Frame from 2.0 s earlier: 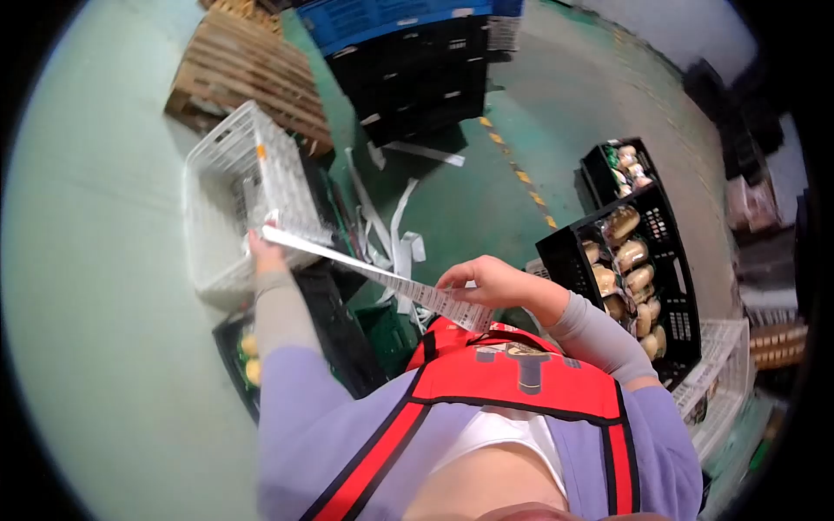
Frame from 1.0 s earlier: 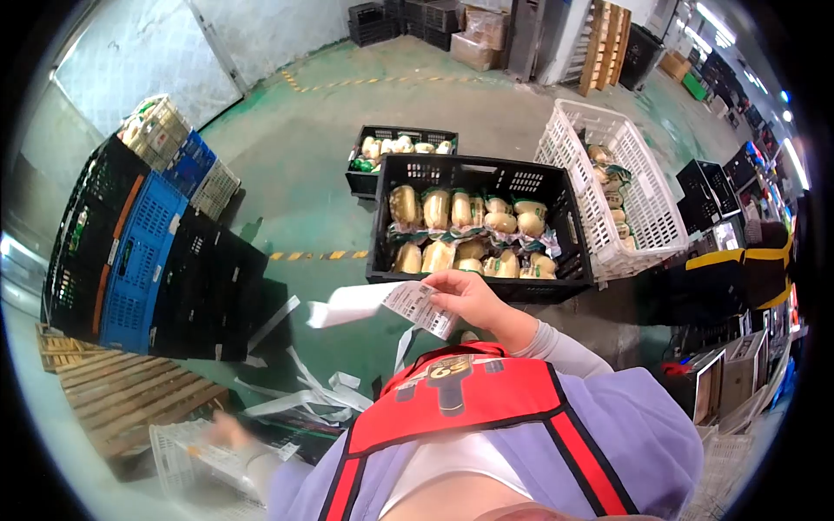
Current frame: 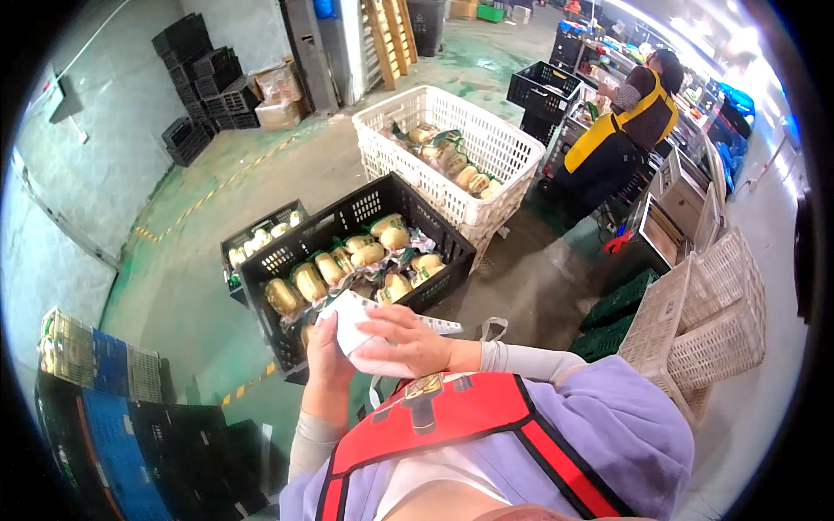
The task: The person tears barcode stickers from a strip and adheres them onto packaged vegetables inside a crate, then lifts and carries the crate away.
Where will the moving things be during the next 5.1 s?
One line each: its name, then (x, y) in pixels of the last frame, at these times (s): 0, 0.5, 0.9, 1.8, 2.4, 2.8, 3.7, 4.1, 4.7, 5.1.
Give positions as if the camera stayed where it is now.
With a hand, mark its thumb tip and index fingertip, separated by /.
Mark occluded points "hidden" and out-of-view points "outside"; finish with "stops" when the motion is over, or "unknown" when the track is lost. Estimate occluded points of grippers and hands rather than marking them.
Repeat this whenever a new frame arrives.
long white barcode sticker strip: (365, 333) (362, 328) (346, 313) (356, 327) (340, 353) (342, 353) (339, 355) (335, 350) (354, 366) (344, 354)
white barcode sticker: hidden hidden hidden hidden (331, 330) hidden hidden hidden (303, 344) (303, 344)
left hand: (335, 315)/(347, 304) (353, 327)/(339, 305) (344, 316)/(348, 320) (353, 327)/(358, 327) (341, 360)/(339, 354) (342, 364)/(335, 352) (329, 357)/(338, 356) (339, 349)/(332, 344) (351, 366)/(355, 364) (341, 358)/(344, 354)
right hand: (385, 358)/(366, 344) (356, 324)/(352, 319) (353, 303)/(347, 288) (362, 319)/(355, 310) (331, 320)/(335, 322) (299, 337)/(302, 336) (319, 341)/(323, 341) (338, 338)/(335, 337) (323, 314)/(323, 308) (327, 324)/(328, 323)

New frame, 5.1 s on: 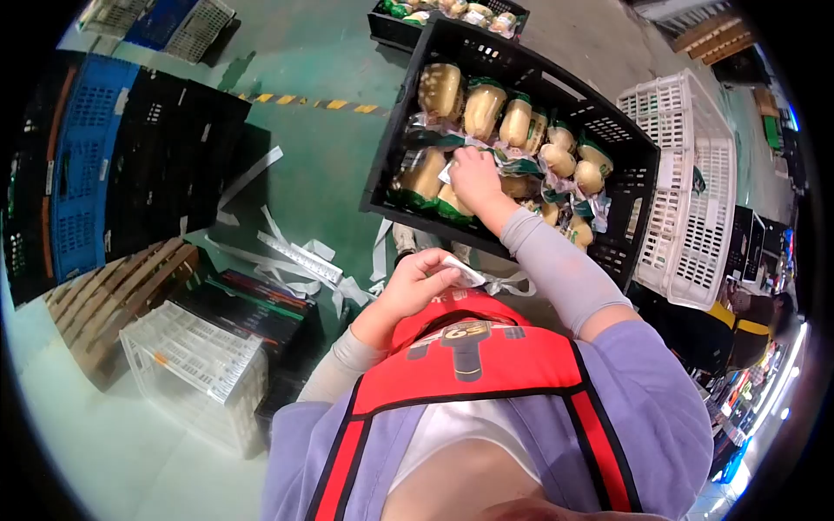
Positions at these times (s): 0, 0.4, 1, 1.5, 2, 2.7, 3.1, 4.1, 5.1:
long white barcode sticker strip: (463, 272) (464, 269) (473, 255) (517, 282) (523, 279) (538, 263) (530, 272) (547, 272) (568, 270)
white barcode sticker: hidden hidden hidden (514, 215) (508, 178) (504, 187) stops
white barcode sticker: hidden hidden hidden hidden hidden hidden (562, 246) (538, 218) (538, 218)
left hand: (455, 273)/(461, 270) (457, 268)/(464, 266) (470, 249)/(471, 252) (507, 285)/(505, 281) (511, 284)/(511, 281) (530, 261)/(534, 251) (533, 268)/(526, 270) (532, 263)/(540, 259) (565, 279)/(554, 276)
right hand: (460, 178)/(461, 176) (455, 193)/(455, 185) (496, 250)/(492, 246) (526, 213)/(526, 213) (509, 186)/(519, 185) (560, 267)/(557, 261) (570, 253)/(566, 247) (551, 217)/(557, 210) (588, 276)/(587, 268)

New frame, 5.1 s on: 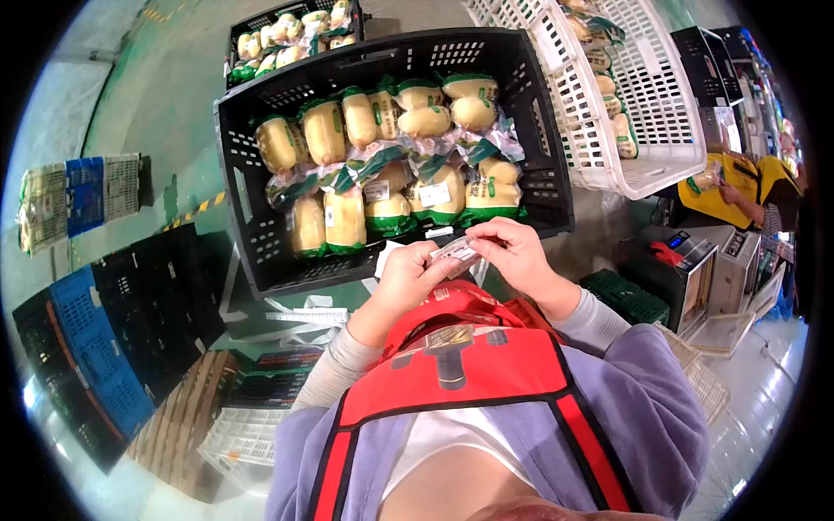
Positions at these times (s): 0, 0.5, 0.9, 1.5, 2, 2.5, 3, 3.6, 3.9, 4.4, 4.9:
long white barcode sticker strip: (450, 254) (457, 271) (441, 267) (431, 271) (431, 270) (432, 271) (427, 276) (422, 276) (427, 275) (422, 274) (348, 270)
left hand: (453, 264)/(443, 266) (453, 285)/(435, 282) (436, 282)/(421, 280) (425, 286)/(413, 284) (428, 284)/(416, 282) (427, 286)/(416, 284) (422, 292)/(409, 289) (418, 293)/(404, 292) (422, 291)/(408, 289) (416, 285)/(402, 285) (322, 267)/(320, 255)
right hand: (475, 248)/(470, 240) (505, 178)/(506, 176) (506, 178)/(511, 177) (513, 170)/(515, 170) (510, 169)/(512, 171) (498, 178)/(497, 176) (515, 168)/(518, 166) (506, 180)/(512, 180) (506, 167)/(509, 164) (443, 198)/(440, 194) (372, 282)/(350, 236)

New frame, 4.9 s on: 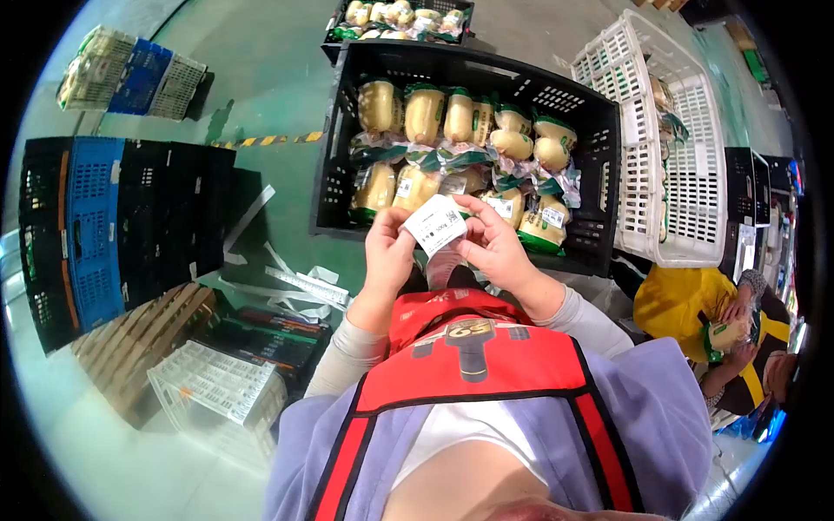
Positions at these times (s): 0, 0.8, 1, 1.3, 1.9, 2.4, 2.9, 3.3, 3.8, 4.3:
long white barcode sticker strip: (437, 232) (396, 213) (401, 204) (403, 214) (398, 223) (400, 222) (396, 205) (402, 214) (426, 211) (425, 210)
white barcode sticker: hidden hidden (417, 169) (414, 89) (403, 107) (396, 118) (382, 113) stops
left hand: (411, 221)/(413, 210) (410, 212)/(407, 218) (401, 207)/(399, 208) (389, 207)/(389, 208) (387, 216)/(389, 208) (388, 214)/(389, 208) (376, 196)/(377, 189) (386, 184)/(382, 182) (424, 199)/(416, 201) (421, 203)/(414, 209)
right hand: (459, 249)/(453, 203) (412, 194)/(410, 189) (405, 154)/(402, 151) (408, 83)/(407, 82) (394, 112)/(390, 111) (388, 113)/(392, 113) (372, 120)/(382, 107) (399, 177)/(399, 173) (441, 97)/(438, 94) (420, 103)/(416, 98)

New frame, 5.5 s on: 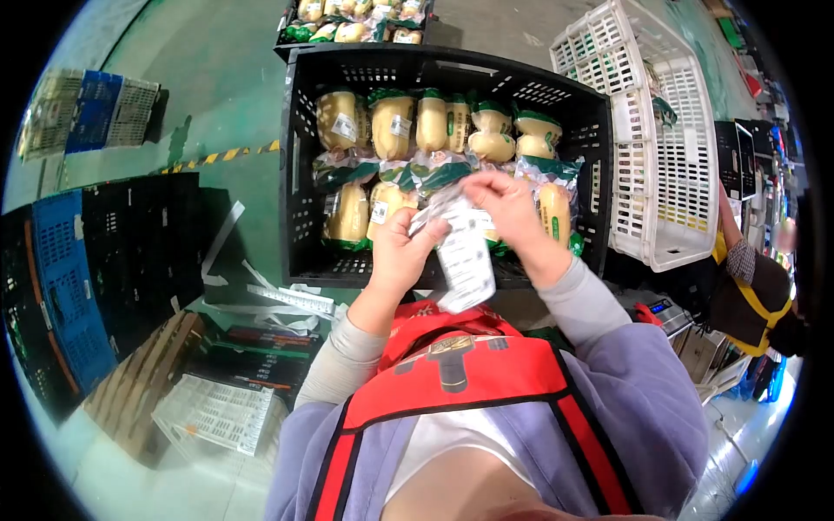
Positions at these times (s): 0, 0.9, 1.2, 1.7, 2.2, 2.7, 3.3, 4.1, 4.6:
long white barcode sticker strip: (461, 247) (458, 248) (460, 249) (458, 253) (453, 239) (522, 259) (513, 253) (527, 240) (546, 257)
white barcode sticker: (450, 195) (444, 128) (442, 130) (442, 121) stops
white barcode sticker: hidden hidden hidden hidden hidden (541, 162) (483, 119) (502, 130) (502, 130)
left hand: (443, 226)/(436, 220) (454, 240)/(447, 235) (452, 239)/(447, 234) (452, 244)/(446, 242) (443, 214)/(438, 211) (523, 251)/(511, 245) (515, 244)/(509, 237) (527, 215)/(522, 213) (519, 240)/(511, 237)
right hand: (471, 185)/(464, 179) (448, 111)/(442, 97) (445, 141)/(447, 125) (457, 135)/(448, 120) (486, 207)/(480, 198) (557, 154)/(551, 149) (497, 125)/(492, 121) (545, 204)/(542, 196) (560, 135)/(553, 135)

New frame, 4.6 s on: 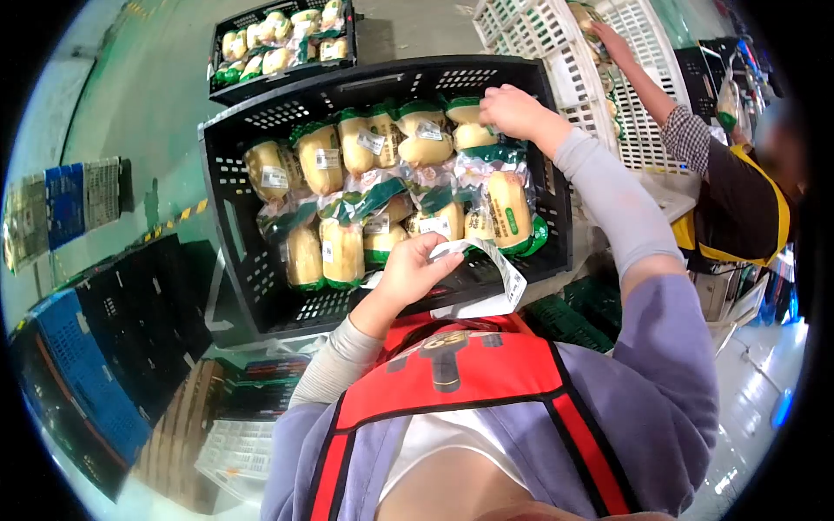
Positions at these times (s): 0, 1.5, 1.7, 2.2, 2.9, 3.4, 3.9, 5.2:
long white barcode sticker strip: (493, 267) (455, 270) (452, 286) (467, 299) (445, 290) (418, 281) (394, 269) (534, 282)
white barcode sticker: hidden hidden (466, 254) (499, 227) (502, 219) stops
left hand: (458, 257)/(451, 253) (425, 238)/(423, 235) (461, 274)/(453, 241) (470, 286)/(454, 286) (439, 275)/(439, 271) (409, 258)/(416, 252) (375, 234)/(383, 221) (497, 241)/(500, 237)
right hand: (494, 119)/(486, 120) (453, 236)/(446, 223) (471, 265)/(468, 252) (508, 225)/(509, 208) (474, 151)/(483, 130) (410, 152)/(427, 122) (492, 245)/(503, 245) (567, 129)/(558, 128)

